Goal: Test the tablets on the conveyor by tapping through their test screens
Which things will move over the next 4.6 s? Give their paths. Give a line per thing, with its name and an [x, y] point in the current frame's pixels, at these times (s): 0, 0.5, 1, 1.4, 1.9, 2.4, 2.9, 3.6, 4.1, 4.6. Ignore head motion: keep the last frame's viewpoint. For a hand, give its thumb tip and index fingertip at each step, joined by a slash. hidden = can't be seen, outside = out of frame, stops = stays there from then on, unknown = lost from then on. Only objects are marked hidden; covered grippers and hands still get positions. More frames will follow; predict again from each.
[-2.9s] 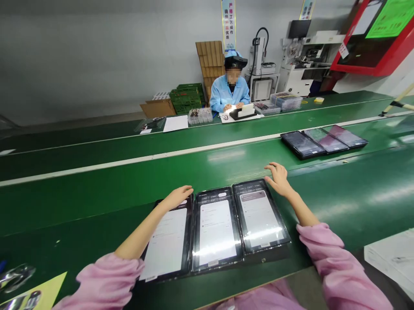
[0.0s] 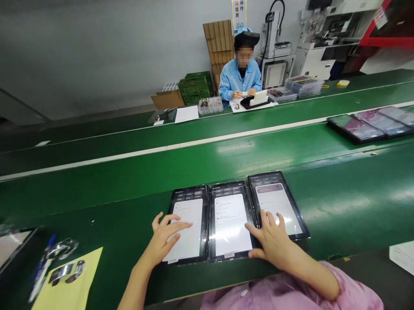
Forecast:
right hand: [245, 252]/[245, 223] [257, 217]/[255, 204] [245, 227]/[244, 211] [281, 208]/[282, 198] [283, 184]/[282, 174] [288, 185]/[287, 181] [288, 185]/[288, 184] [288, 184]/[286, 180] stops

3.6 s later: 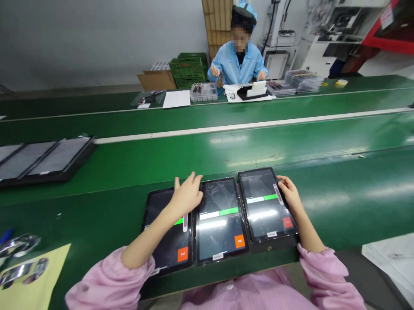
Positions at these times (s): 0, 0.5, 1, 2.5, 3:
left hand: [198, 191]/[204, 179] [234, 200]/[239, 192] [230, 192]/[239, 188] [138, 250]/[144, 229] [128, 253]/[131, 230]
right hand: [278, 182]/[277, 178] [278, 182]/[277, 178] [279, 182]/[277, 178] [233, 240]/[223, 242] [218, 264]/[217, 242]

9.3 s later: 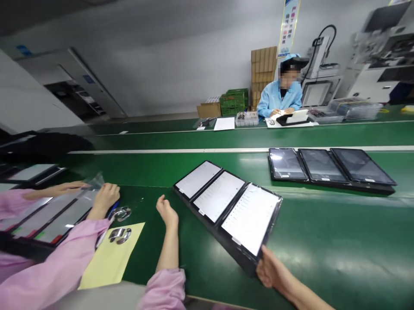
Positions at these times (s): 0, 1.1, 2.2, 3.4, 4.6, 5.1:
black tray of three tablets: [219, 198] [261, 235] stops
left hand: [165, 198]/[165, 194] [211, 244]/[212, 234] [234, 252]/[230, 234] [205, 234]/[203, 218] [236, 239]/[240, 230] [252, 245]/[255, 229]
right hand: [263, 247]/[261, 267] [240, 265]/[239, 235] [312, 257]/[303, 244] [351, 256]/[343, 251] [343, 251]/[337, 247] [347, 253]/[338, 247]

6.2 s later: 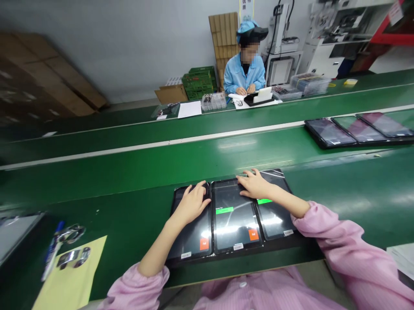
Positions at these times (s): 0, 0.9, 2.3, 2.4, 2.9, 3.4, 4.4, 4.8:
left hand: [207, 199]/[205, 198] [190, 201]/[190, 201] [205, 185]/[205, 182] [207, 182]/[208, 181] [210, 171]/[204, 186] unknown
right hand: [242, 193]/[238, 185] [268, 183]/[267, 178] [268, 177]/[272, 178] [277, 178]/[279, 180] [269, 162]/[268, 170] [267, 163]/[270, 171] [266, 177]/[274, 176] [276, 166]/[277, 170]

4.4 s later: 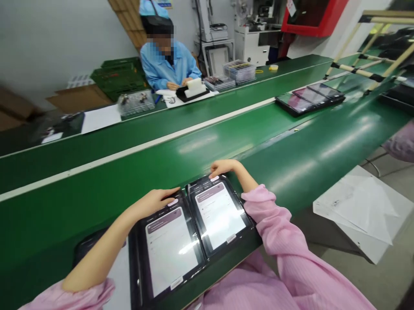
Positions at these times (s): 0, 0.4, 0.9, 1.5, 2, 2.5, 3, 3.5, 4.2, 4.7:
left hand: [177, 197]/[181, 189] [132, 216]/[138, 208] outside/[89, 285] [71, 299]/[89, 257] outside/[95, 272] outside/[56, 297] [113, 250]/[114, 234] [142, 231]/[136, 217] [141, 226]/[137, 216] [143, 220]/[145, 208]
right hand: [208, 179]/[217, 176] [214, 165]/[219, 168] [216, 253]/[209, 222] [199, 216]/[199, 196] [194, 243]/[191, 224] [240, 205]/[242, 193] [232, 180]/[232, 176] [231, 183]/[235, 182] [232, 182]/[234, 178] [232, 181]/[232, 178]

